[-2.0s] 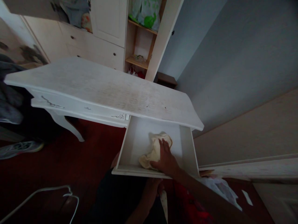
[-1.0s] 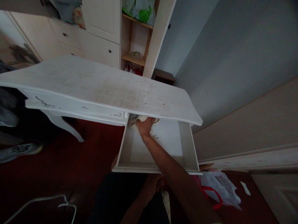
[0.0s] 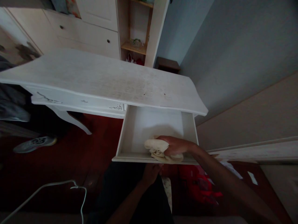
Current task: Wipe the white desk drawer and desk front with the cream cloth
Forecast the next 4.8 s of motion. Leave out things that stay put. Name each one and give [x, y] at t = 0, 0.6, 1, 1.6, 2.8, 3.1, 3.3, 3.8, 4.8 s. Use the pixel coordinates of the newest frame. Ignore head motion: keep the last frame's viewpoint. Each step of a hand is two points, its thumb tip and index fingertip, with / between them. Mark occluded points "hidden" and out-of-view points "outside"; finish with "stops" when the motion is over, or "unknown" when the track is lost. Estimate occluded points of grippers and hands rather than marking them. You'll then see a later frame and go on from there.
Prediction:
cream cloth: [161, 149] [176, 124] [174, 118] [180, 143] [140, 137] [139, 144] [151, 148] [183, 146] [134, 118]
white desk drawer: [158, 135] [153, 136] [152, 137] [152, 138] [161, 136] [159, 135] [159, 134] [154, 135] [159, 136]
right hand: [166, 155]/[154, 144] [182, 133]/[172, 127] [177, 120]/[172, 115] [184, 154]/[176, 140] [131, 143]/[128, 138] [138, 154]/[133, 155] [148, 154]/[142, 155] [185, 156]/[177, 153] [137, 119]/[130, 109]

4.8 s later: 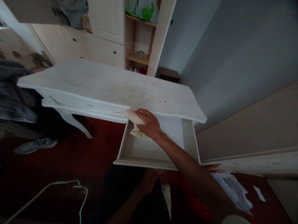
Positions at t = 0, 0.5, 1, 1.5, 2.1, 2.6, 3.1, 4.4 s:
cream cloth: [136, 123] [123, 154] [176, 156] [178, 145] [174, 124] [152, 123] [145, 139] [172, 140]
right hand: [139, 124]/[132, 114] [118, 174]/[120, 173] [177, 173]/[170, 170] [184, 154]/[174, 141] [169, 122]/[168, 117] [136, 128]/[133, 125] [137, 159]/[127, 157] [168, 148]/[167, 128]

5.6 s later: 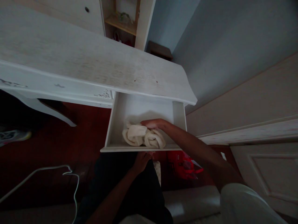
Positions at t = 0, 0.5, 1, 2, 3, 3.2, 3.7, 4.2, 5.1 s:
cream cloth: hidden [133, 124] [191, 73] [162, 83] [161, 82] [160, 81] [161, 84] [161, 83] [163, 84]
white desk drawer: [147, 123] [149, 123] [147, 126] [150, 125] [150, 124] [151, 123] [152, 118] [150, 109] [149, 103]
left hand: [152, 151]/[153, 159] [151, 151]/[152, 158] [149, 151]/[153, 156] [151, 151]/[154, 155] [150, 150]/[155, 152] [150, 147]/[157, 151] [151, 135]/[159, 139] [150, 115]/[157, 120] [149, 99]/[155, 105]

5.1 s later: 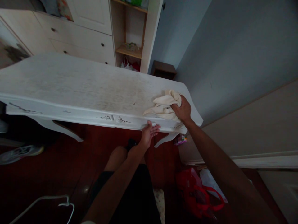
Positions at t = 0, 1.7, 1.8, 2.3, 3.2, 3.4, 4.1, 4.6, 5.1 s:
cream cloth: [164, 105] [172, 136] [167, 133] [123, 133] [162, 135] [175, 135] [133, 133] [109, 143] [166, 99]
left hand: [150, 120]/[157, 126] [119, 90]/[120, 93] stops
right hand: [172, 103]/[174, 95] [181, 133]/[182, 127] [178, 130]/[181, 124] [125, 128]/[127, 122] [159, 138]/[155, 131] [172, 138]/[169, 130] [139, 131]/[140, 120] [108, 136]/[103, 127] [180, 100]/[183, 84]

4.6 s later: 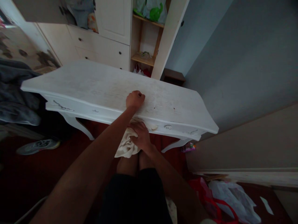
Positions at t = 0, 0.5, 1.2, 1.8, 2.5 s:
cream cloth: [129, 142] [187, 105] [186, 108] stops
right hand: [130, 135]/[126, 127] [200, 106]/[205, 92] [196, 109]/[200, 98] [211, 108]/[208, 114] [210, 110]/[211, 119]

